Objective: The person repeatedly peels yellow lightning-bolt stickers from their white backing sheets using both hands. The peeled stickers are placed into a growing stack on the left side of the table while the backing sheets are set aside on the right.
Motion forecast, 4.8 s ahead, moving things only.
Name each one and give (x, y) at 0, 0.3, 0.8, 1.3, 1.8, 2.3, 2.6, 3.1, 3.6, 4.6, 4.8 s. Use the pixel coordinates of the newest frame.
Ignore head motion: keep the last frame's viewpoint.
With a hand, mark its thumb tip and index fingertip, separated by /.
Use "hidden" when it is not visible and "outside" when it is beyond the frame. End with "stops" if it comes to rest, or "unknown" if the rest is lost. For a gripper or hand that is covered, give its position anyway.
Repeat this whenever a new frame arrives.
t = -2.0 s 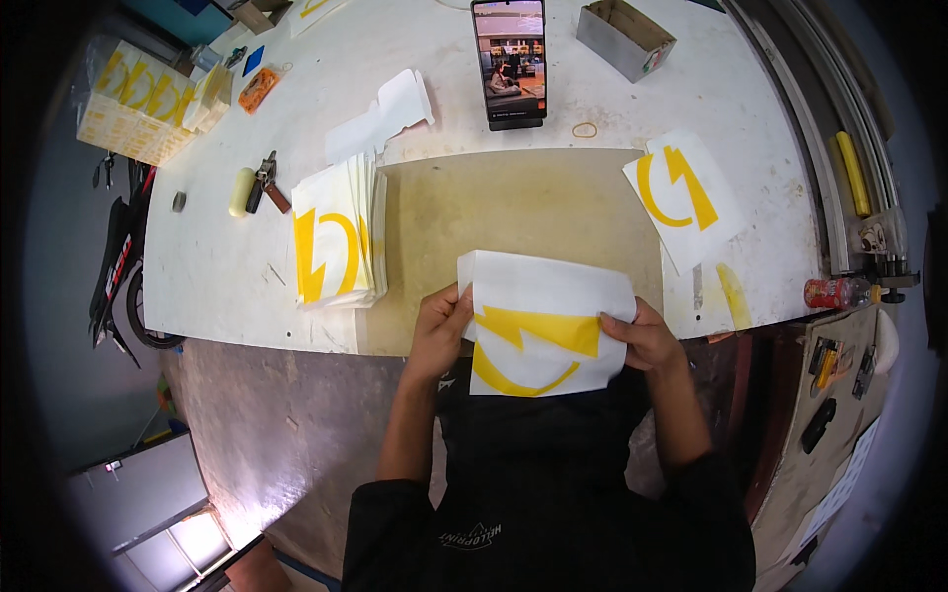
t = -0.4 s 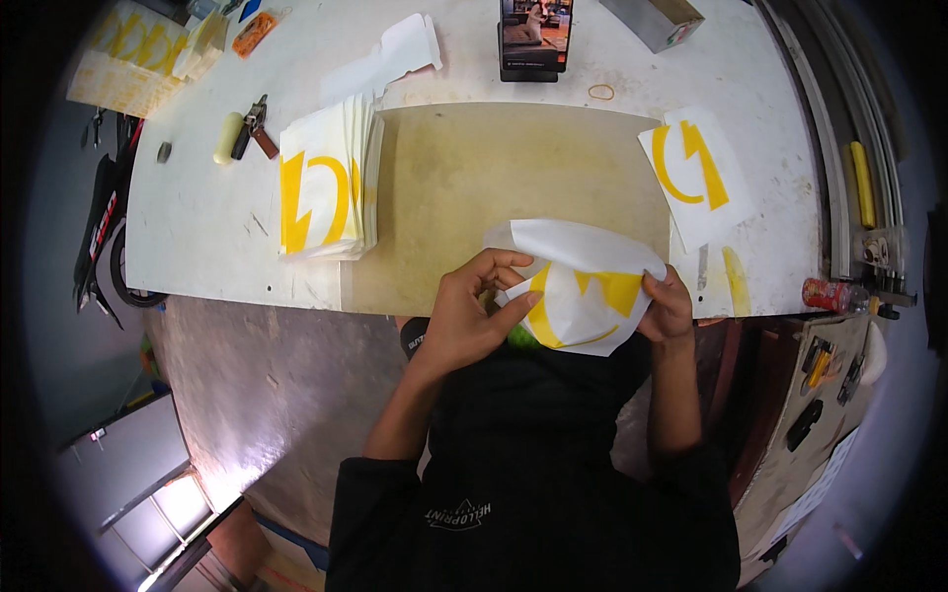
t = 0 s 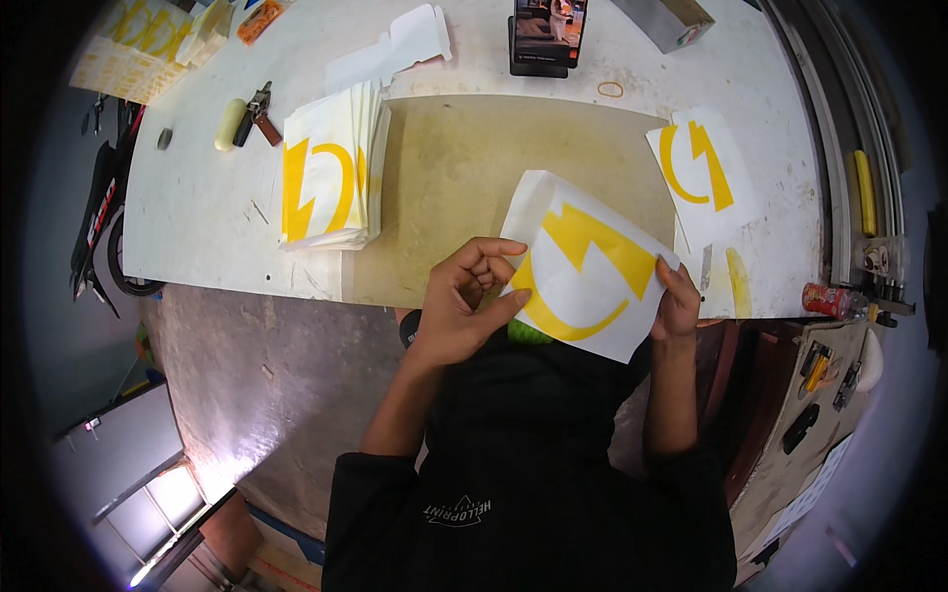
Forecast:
white paper bag with yellow lightning logo: (588, 266) (559, 257) (556, 234) (559, 231) (561, 215) (558, 191) (553, 188) (551, 206) (550, 206) (572, 219) (570, 216)
left hand: (528, 296)/(523, 250) (510, 251)/(523, 254) (511, 229)/(537, 238) (485, 200)/(529, 192) (501, 217)/(521, 223) (521, 226)/(512, 185) (534, 258)/(546, 226) (536, 284)/(551, 255) (498, 314)/(493, 262) (513, 316)/(508, 272) (517, 316)/(514, 276)
right hand: (661, 263)/(632, 239) (626, 231)/(603, 232) (631, 211)/(595, 212) (639, 210)/(601, 207) (625, 242)/(606, 227) (608, 221)/(608, 217) (603, 216)/(607, 215) (575, 287)/(578, 260) (543, 297)/(548, 263) (534, 323)/(534, 285) (511, 251)/(514, 200)

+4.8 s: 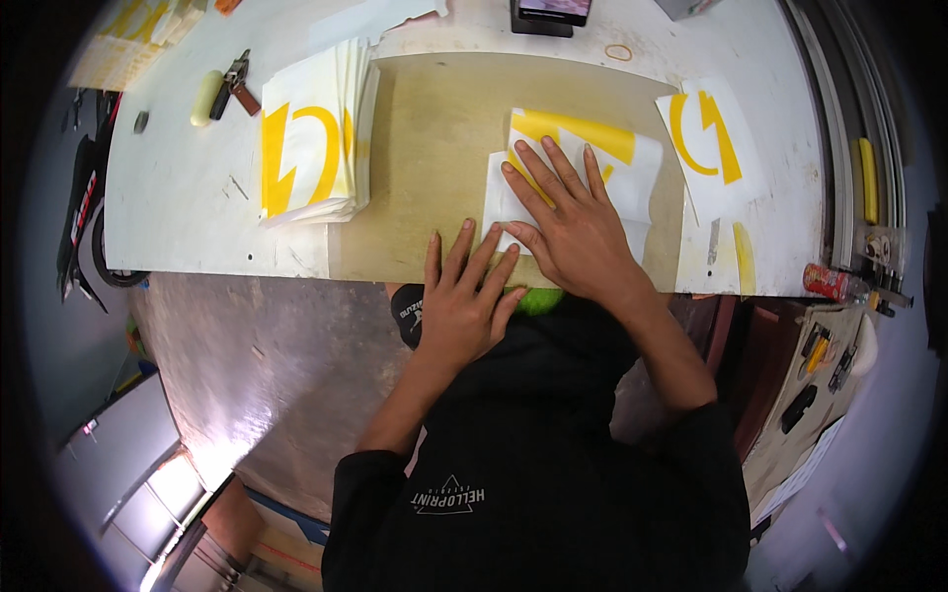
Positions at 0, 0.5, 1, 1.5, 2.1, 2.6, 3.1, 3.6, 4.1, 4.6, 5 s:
left hand: (518, 290)/(515, 249) (517, 265)/(520, 244) (507, 248)/(514, 231) (509, 254)/(512, 225) (498, 260)/(518, 121) (490, 262)/(514, 116) (522, 208)/(523, 133) (530, 254)/(538, 221) (529, 260)/(533, 227) (538, 236)/(544, 213) (501, 233)/(511, 211)

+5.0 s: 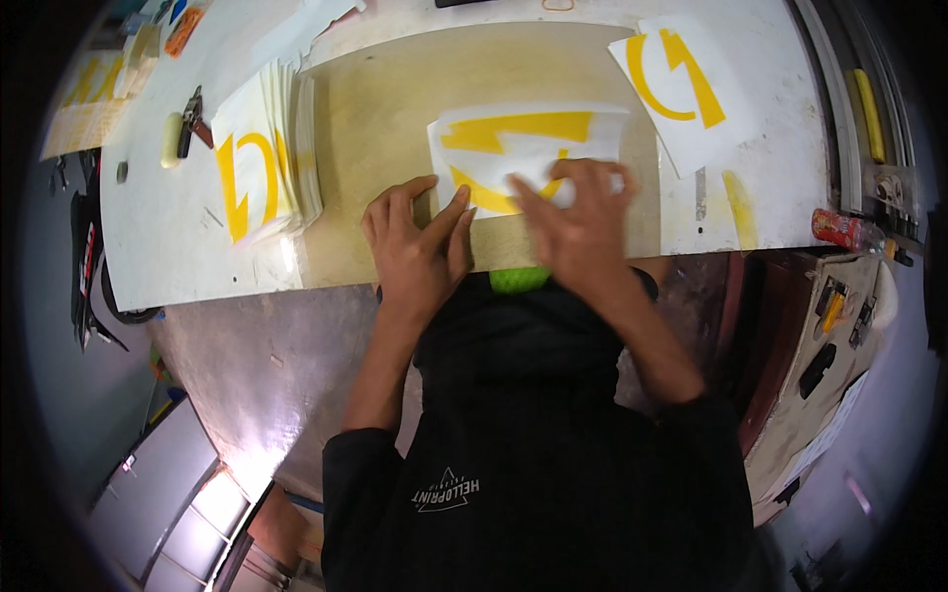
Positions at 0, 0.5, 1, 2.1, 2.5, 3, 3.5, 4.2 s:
white paper bag with yellow lightning logo: (526, 160) (531, 162) (525, 160) (531, 160) (534, 154) (533, 159) (531, 164) (526, 180)
translucent yellow scraper strip: (739, 209) (739, 209) (739, 209) (736, 206) (491, 137) (658, 181) (518, 125) hidden
left hand: (460, 217)/(465, 193) (477, 224)/(494, 186) (509, 225)/(517, 185) (513, 203)/(477, 130) (510, 202)/(473, 126) (508, 200)/(466, 126) (467, 106)/(517, 106) (511, 216)/(512, 165)
right hand: (525, 211)/(516, 189) (618, 203)/(617, 177) (534, 123)/(526, 102) (734, 208)/(747, 206) (531, 169)/(523, 134) (648, 216)/(652, 192) (545, 179)/(521, 145) (559, 313)/(542, 296)

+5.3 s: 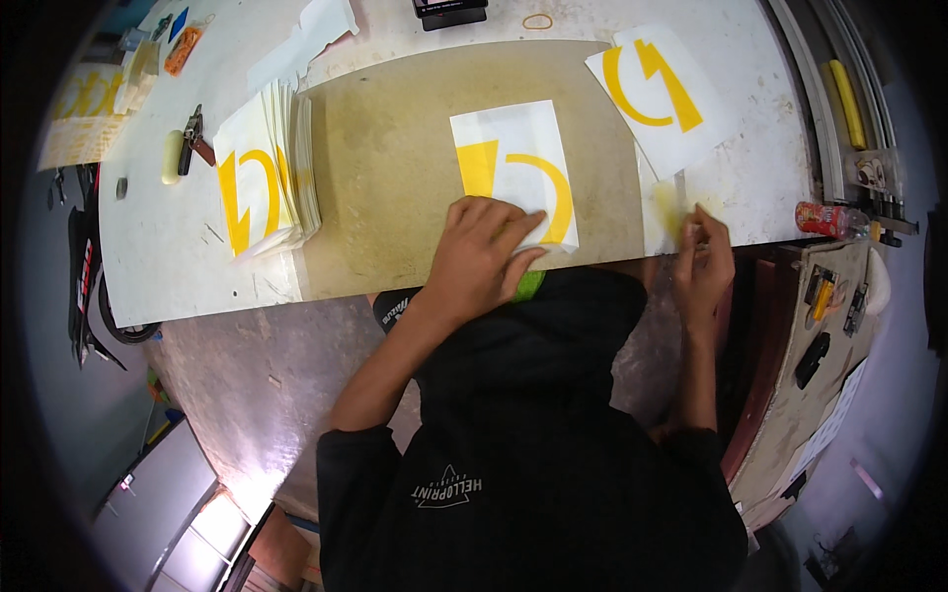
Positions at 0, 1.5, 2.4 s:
white paper bag with yellow lightning logo: (515, 178) (470, 133) (249, 186)
translucent yellow scraper strip: (670, 212) (715, 197) (707, 192)
left hand: (534, 254)/(539, 218) (450, 175)/(458, 150) (299, 264)/(291, 238)
right hand: (682, 229)/(689, 211) (723, 214)/(732, 201) (714, 204)/(723, 193)

